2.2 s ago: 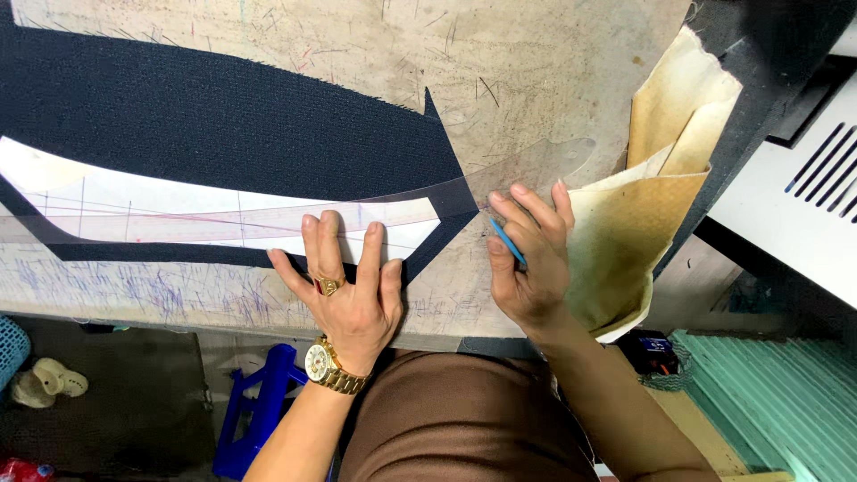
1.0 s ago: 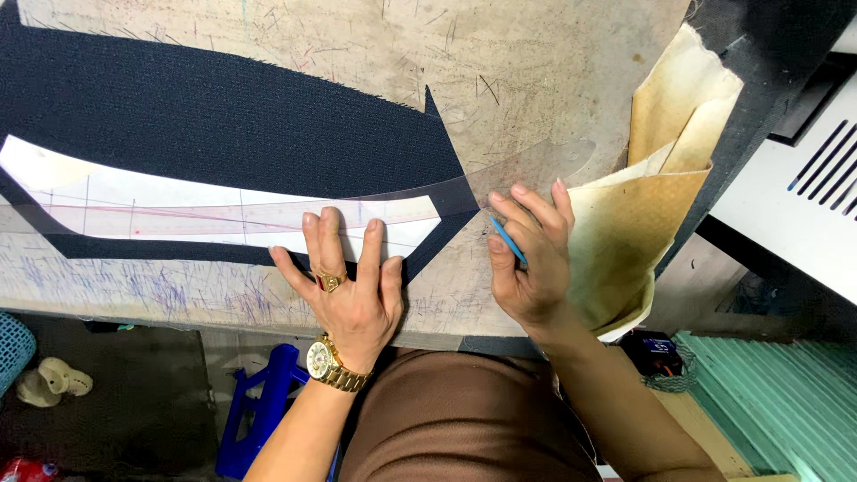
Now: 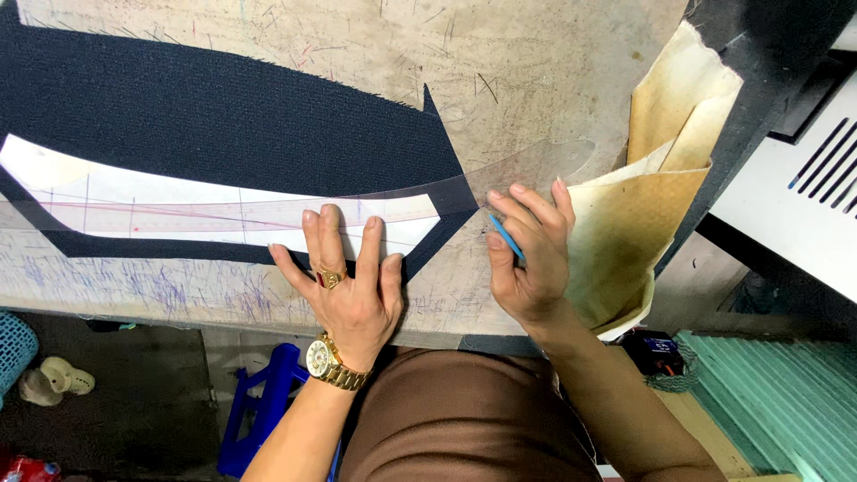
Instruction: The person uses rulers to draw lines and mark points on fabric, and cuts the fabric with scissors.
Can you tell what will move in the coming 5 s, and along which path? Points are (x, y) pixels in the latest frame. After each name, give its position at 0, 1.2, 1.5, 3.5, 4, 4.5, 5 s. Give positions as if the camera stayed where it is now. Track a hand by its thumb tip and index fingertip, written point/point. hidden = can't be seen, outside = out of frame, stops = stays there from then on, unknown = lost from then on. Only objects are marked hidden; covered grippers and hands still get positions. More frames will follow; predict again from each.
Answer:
clear curved ruler: (248, 217) (233, 218) (233, 218) outside stops
clear straight ruler with numbers: hidden hidden hidden outside outside outside (450, 8)
blue tailor's chalk: (505, 237) (420, 181) (420, 179) hidden hidden hidden (472, 319)
left hand: (393, 253)/(378, 219) (450, 244)/(444, 216) (451, 241)/(443, 215) outside outside (436, 78)/(474, 50) (461, 47)/(501, 78)
right hand: (490, 234)/(497, 228) (432, 186)/(427, 171) (432, 184)/(424, 168) unknown

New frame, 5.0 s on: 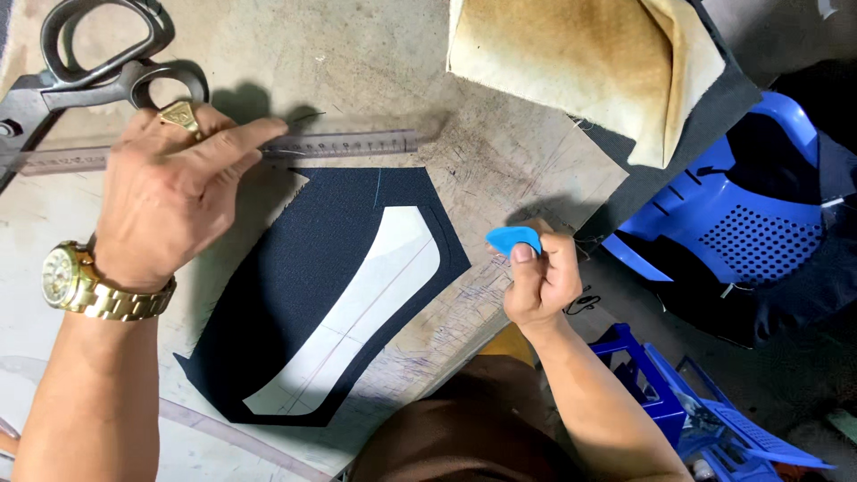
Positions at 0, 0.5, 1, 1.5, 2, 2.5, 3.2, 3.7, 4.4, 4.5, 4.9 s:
clear straight ruler with numbers: (201, 151) (207, 152) (210, 153) (210, 153) (207, 152) (205, 152) (155, 217) outside outside outside outside
blue tailor's chalk: (513, 241) (507, 239) (505, 236) (505, 236) (504, 234) (502, 235) (498, 232) (350, 324) (197, 422) stops
left hand: (245, 144)/(276, 121) (278, 145)/(300, 126) (287, 145)/(303, 126) (289, 143)/(305, 126) (285, 142)/(304, 125) (283, 140)/(301, 123) (182, 183)/(191, 164) outside/(169, 481) outside/(227, 480) outside/(225, 481) outside
right hand: (522, 251)/(518, 244) (513, 245)/(507, 238) (511, 242)/(505, 237) (510, 241)/(510, 237) (510, 239)/(509, 233) (506, 240)/(507, 234) (496, 234)/(502, 237) (341, 331)/(348, 318) (199, 428)/(199, 418) stops

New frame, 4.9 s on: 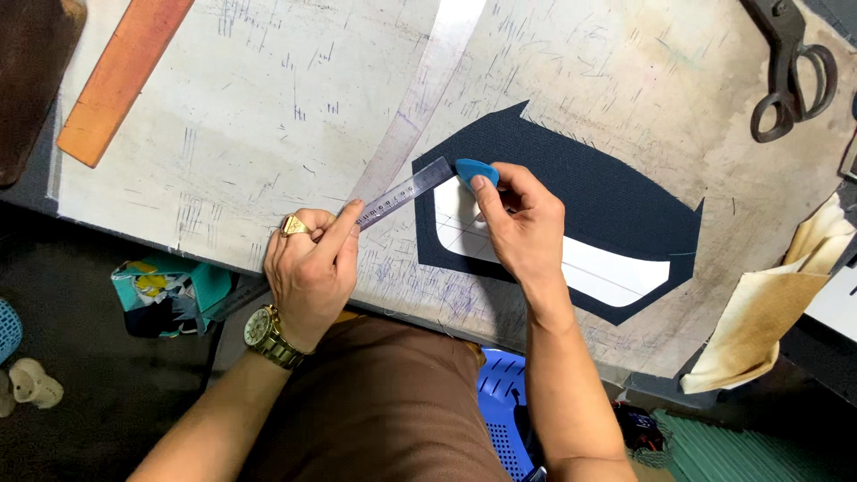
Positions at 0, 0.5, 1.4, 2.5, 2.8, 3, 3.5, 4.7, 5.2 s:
clear straight ruler with numbers: (332, 236) (331, 239) (316, 206) (319, 209) (318, 209) (318, 209) (316, 210) (301, 192) (198, 114)
blue tailor's chalk: (477, 173) (474, 169) (475, 142) (471, 134) (471, 132) (471, 132) (468, 133) (520, 150) (518, 303)
left hand: (350, 224)/(362, 201) (348, 222)/(359, 200) (332, 193)/(342, 170) (337, 191)/(345, 167) (337, 191)/(345, 167) (337, 191)/(344, 168) (336, 192)/(343, 168) (323, 180)/(328, 156) (403, 227)/(379, 198)
right hand: (479, 178)/(481, 172) (477, 176)/(479, 173) (476, 148)/(479, 144) (473, 139)/(475, 136) (474, 137)/(476, 135) (473, 137)/(475, 135) (471, 138)/(474, 135) (520, 162)/(522, 159) (520, 313)/(516, 307)

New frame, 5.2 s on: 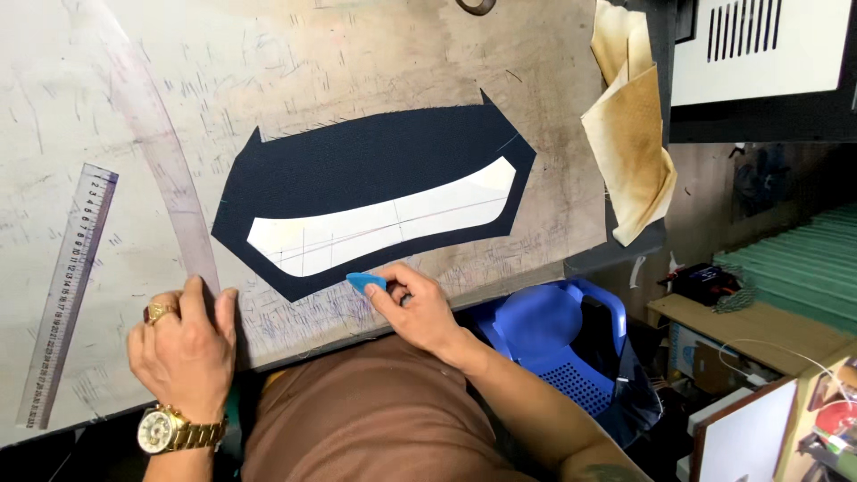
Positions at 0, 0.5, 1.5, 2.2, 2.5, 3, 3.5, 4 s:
clear curved ruler: (174, 174) (171, 193) (249, 241) (275, 230) (278, 232) (285, 235) (309, 233) (315, 230)
blue tailor's chalk: (366, 283) (439, 267) (386, 259) (429, 244) (436, 241) (447, 241) (471, 234) (476, 216)
left hand: (233, 287)/(192, 280) (188, 311)/(163, 290) (214, 257)/(230, 259) (212, 240)/(183, 221) (216, 240)/(194, 224) (223, 238)/(200, 224) (252, 236)/(210, 221) (253, 233)/(216, 218)
right hand: (370, 289)/(369, 286) (441, 273)/(443, 274) (389, 259)/(390, 269) (430, 250)/(424, 253) (438, 247)/(432, 249) (449, 245)/(447, 252) (472, 236)/(468, 242) (478, 221)/(473, 220)

